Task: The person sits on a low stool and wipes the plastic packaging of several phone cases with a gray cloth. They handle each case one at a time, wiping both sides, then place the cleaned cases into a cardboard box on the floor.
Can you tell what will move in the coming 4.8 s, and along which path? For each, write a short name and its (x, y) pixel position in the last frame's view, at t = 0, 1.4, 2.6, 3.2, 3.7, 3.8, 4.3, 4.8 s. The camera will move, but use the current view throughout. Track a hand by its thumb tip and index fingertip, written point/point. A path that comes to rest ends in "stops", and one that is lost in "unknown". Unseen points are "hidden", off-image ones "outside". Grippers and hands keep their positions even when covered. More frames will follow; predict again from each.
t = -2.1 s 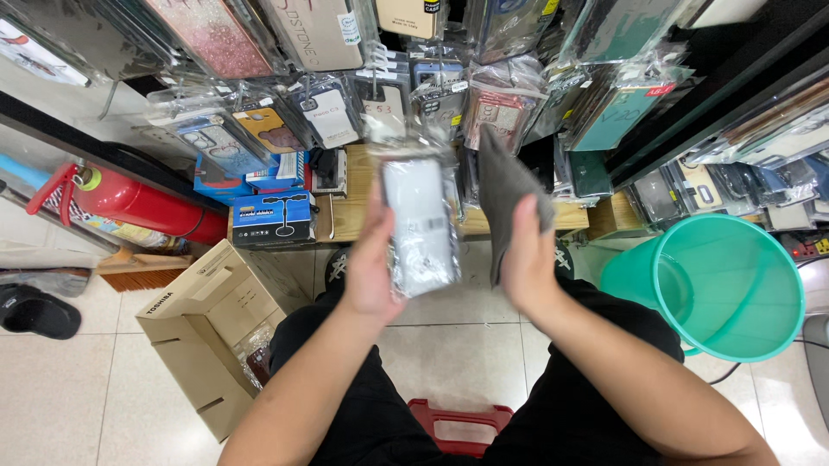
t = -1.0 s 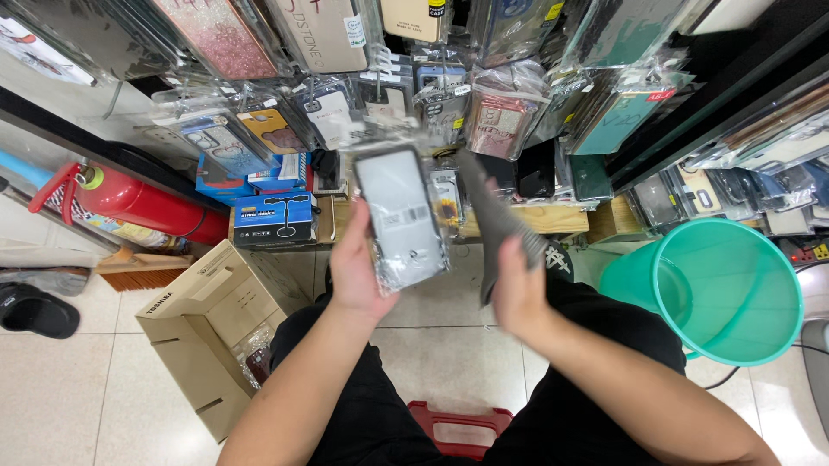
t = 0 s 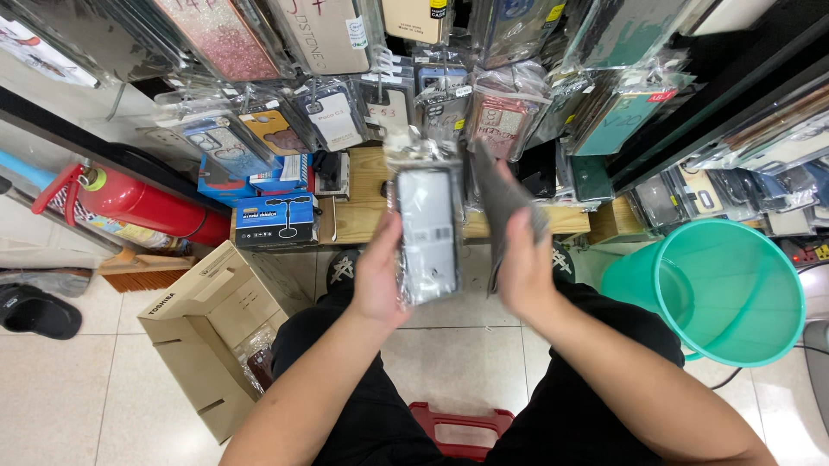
red phone case in clear plastic packaging: (426, 230) (401, 212) (447, 239) (445, 197) (497, 273) (502, 268) (469, 256) hidden
gray cloth: (503, 207) (438, 299) (487, 218) (441, 256) (514, 192) (521, 184) (506, 200) (451, 243)
left hand: (400, 213)/(417, 186) (370, 208)/(390, 173) (448, 234)/(428, 187) (400, 227)/(455, 206) (510, 294)/(505, 221) (509, 297)/(506, 219) (472, 242)/(479, 203) (457, 270)/(467, 252)
right hand: (517, 205)/(481, 146) (446, 326)/(422, 244) (536, 213)/(472, 188) (431, 277)/(418, 213) (546, 205)/(506, 150) (547, 191)/(502, 146) (517, 241)/(492, 165) (448, 320)/(413, 252)

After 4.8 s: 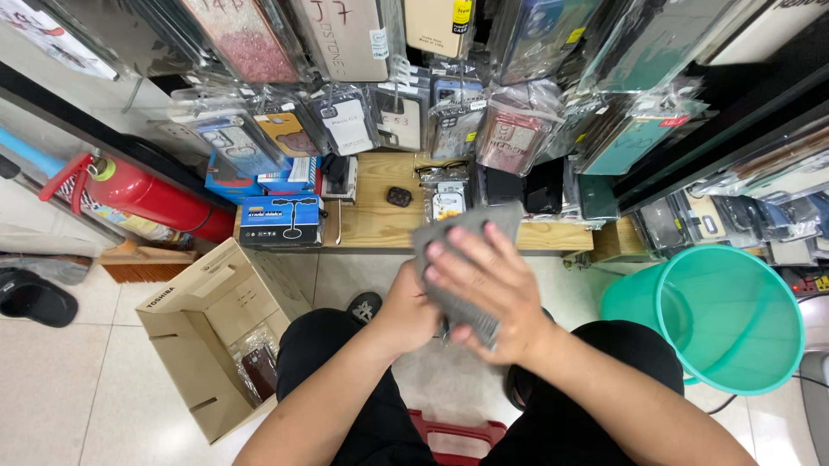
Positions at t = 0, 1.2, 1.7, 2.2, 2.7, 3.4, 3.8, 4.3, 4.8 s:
red phone case in clear plastic packaging: hidden (455, 293) (459, 295) (462, 297) (453, 355) (460, 342) (458, 305) (460, 344) (476, 325)
gray cloth: (464, 265) (507, 255) (454, 272) (497, 243) (459, 273) (464, 265) (511, 259) (464, 270) (512, 242)
left hand: (465, 290)/(476, 273) (462, 290)/(472, 272) (460, 297)/(474, 280) (469, 299)/(478, 251) (468, 299)/(483, 257) (467, 310)/(471, 269) (456, 301)/(459, 229) (476, 307)/(489, 265) (481, 316)/(482, 245)
right hand: (457, 343)/(425, 271) (511, 257)/(491, 225) (442, 337)/(419, 279) (499, 239)/(478, 230) (444, 345)/(413, 289) (464, 328)/(433, 280) (528, 249)/(500, 272) (466, 297)/(458, 238) (549, 224)/(536, 228)

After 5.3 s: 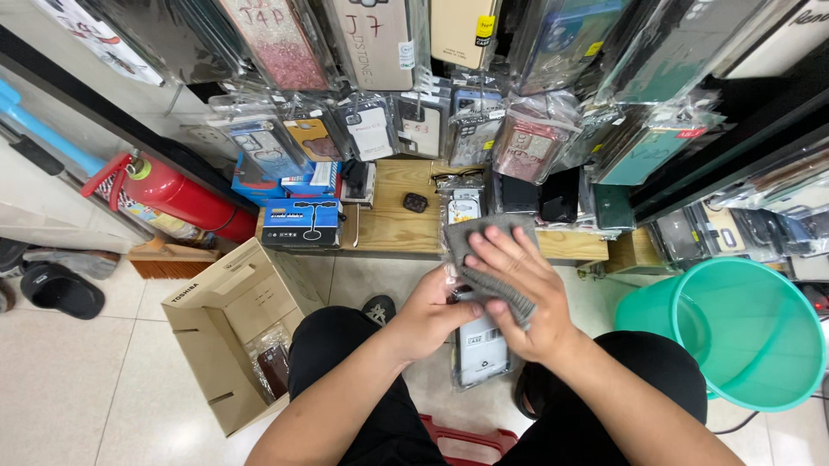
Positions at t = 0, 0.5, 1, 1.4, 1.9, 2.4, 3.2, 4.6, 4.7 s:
red phone case in clear plastic packaging: (479, 334) (475, 339) (488, 346) (472, 297) (481, 311) (470, 295) (477, 303) (479, 287) (473, 346)
gray cloth: (491, 261) (487, 268) (497, 276) (532, 259) (501, 240) (519, 245) (505, 235) (546, 216) (483, 265)
left hand: (484, 309)/(496, 268) (485, 309)/(493, 272) (492, 327)/(507, 274) (473, 290)/(479, 228) (479, 301)/(483, 247) (469, 285)/(477, 223) (473, 292)/(486, 249) (467, 282)/(480, 216) (467, 286)/(480, 223)
right hand: (493, 308)/(466, 259) (497, 332)/(463, 277) (507, 332)/(470, 289) (576, 247)/(568, 249) (506, 245)/(497, 205) (529, 269)/(505, 225) (510, 292)/(482, 234) (552, 265)/(527, 208) (472, 336)/(443, 272)

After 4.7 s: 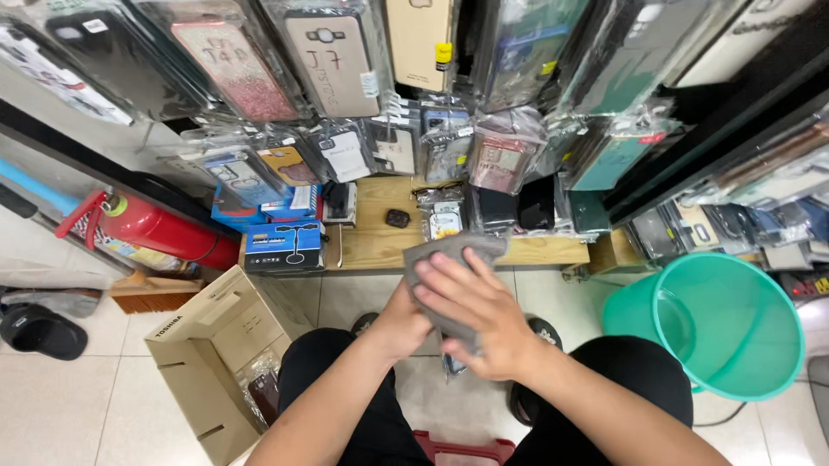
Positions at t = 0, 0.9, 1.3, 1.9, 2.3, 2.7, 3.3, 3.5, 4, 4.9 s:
red phone case in clear plastic packaging: (452, 360) (453, 335) (438, 288) (468, 332) (461, 336) (453, 362) (442, 349) (435, 329) (448, 359) (418, 301)
gray cloth: (451, 282) (486, 271) (516, 249) (486, 251) (489, 260) (454, 288) (491, 290) (499, 283) (451, 288) (509, 258)
left hand: (443, 300)/(451, 237) (434, 323)/(439, 254) (436, 289)/(430, 221) (458, 340)/(476, 263) (456, 322)/(465, 253) (453, 333)/(467, 267) (422, 332)/(439, 258) (414, 321)/(430, 243) (455, 319)/(460, 259) (395, 256)/(404, 246)
right hand: (444, 354)/(414, 291) (498, 300)/(463, 269) (537, 287)/(486, 222) (487, 217)/(465, 220) (490, 333)/(458, 269) (457, 351)/(422, 298) (506, 313)/(467, 281) (524, 270)/(497, 249) (438, 333)/(425, 273) (524, 226)/(500, 224)

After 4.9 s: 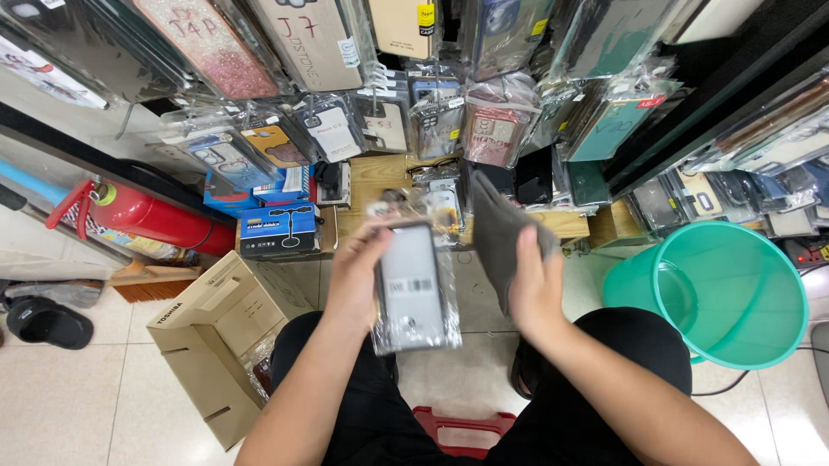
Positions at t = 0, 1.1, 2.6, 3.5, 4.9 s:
red phone case in clear plastic packaging: (412, 282) (436, 298) (440, 342) (426, 296) (391, 233)
gray cloth: (503, 236) (495, 241) (440, 268) (497, 262) (454, 247)
left hand: (387, 237)/(396, 228) (419, 262)/(429, 249) (439, 316)/(454, 272) (422, 273)/(424, 229) (357, 212)/(393, 200)
right hand: (516, 201)/(492, 201) (530, 204)/(494, 189) (441, 338)/(404, 280) (521, 239)/(501, 262) (443, 324)/(416, 265)

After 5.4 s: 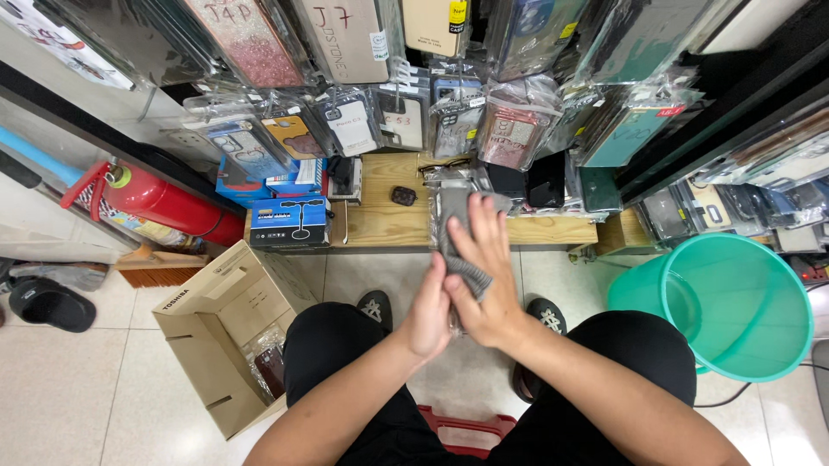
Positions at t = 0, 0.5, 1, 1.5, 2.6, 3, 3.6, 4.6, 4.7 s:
red phone case in clear plastic packaging: (443, 233) (461, 269) (404, 220) (455, 266) (375, 195) (201, 279) (264, 366) (256, 359) (256, 359)
gray cloth: (464, 239) (512, 224) (446, 313) (502, 243) (421, 289) (545, 279) (565, 303) (539, 298) (532, 295)
left hand: (434, 244)/(482, 234) (485, 283)/(463, 216) (403, 220)/(382, 186) (449, 259)/(446, 210) (361, 208)/(350, 173) (198, 292)/(196, 276) (263, 372)/(256, 369) (304, 351)/(300, 351) (311, 350)/(314, 357)
right hand: (449, 280)/(449, 218) (543, 211)/(533, 193) (452, 332)/(429, 274) (496, 221)/(477, 216) (428, 345)/(401, 303) (548, 281)/(562, 300) (584, 291)/(601, 309) (556, 292)/(583, 320) (555, 282)/(570, 307)

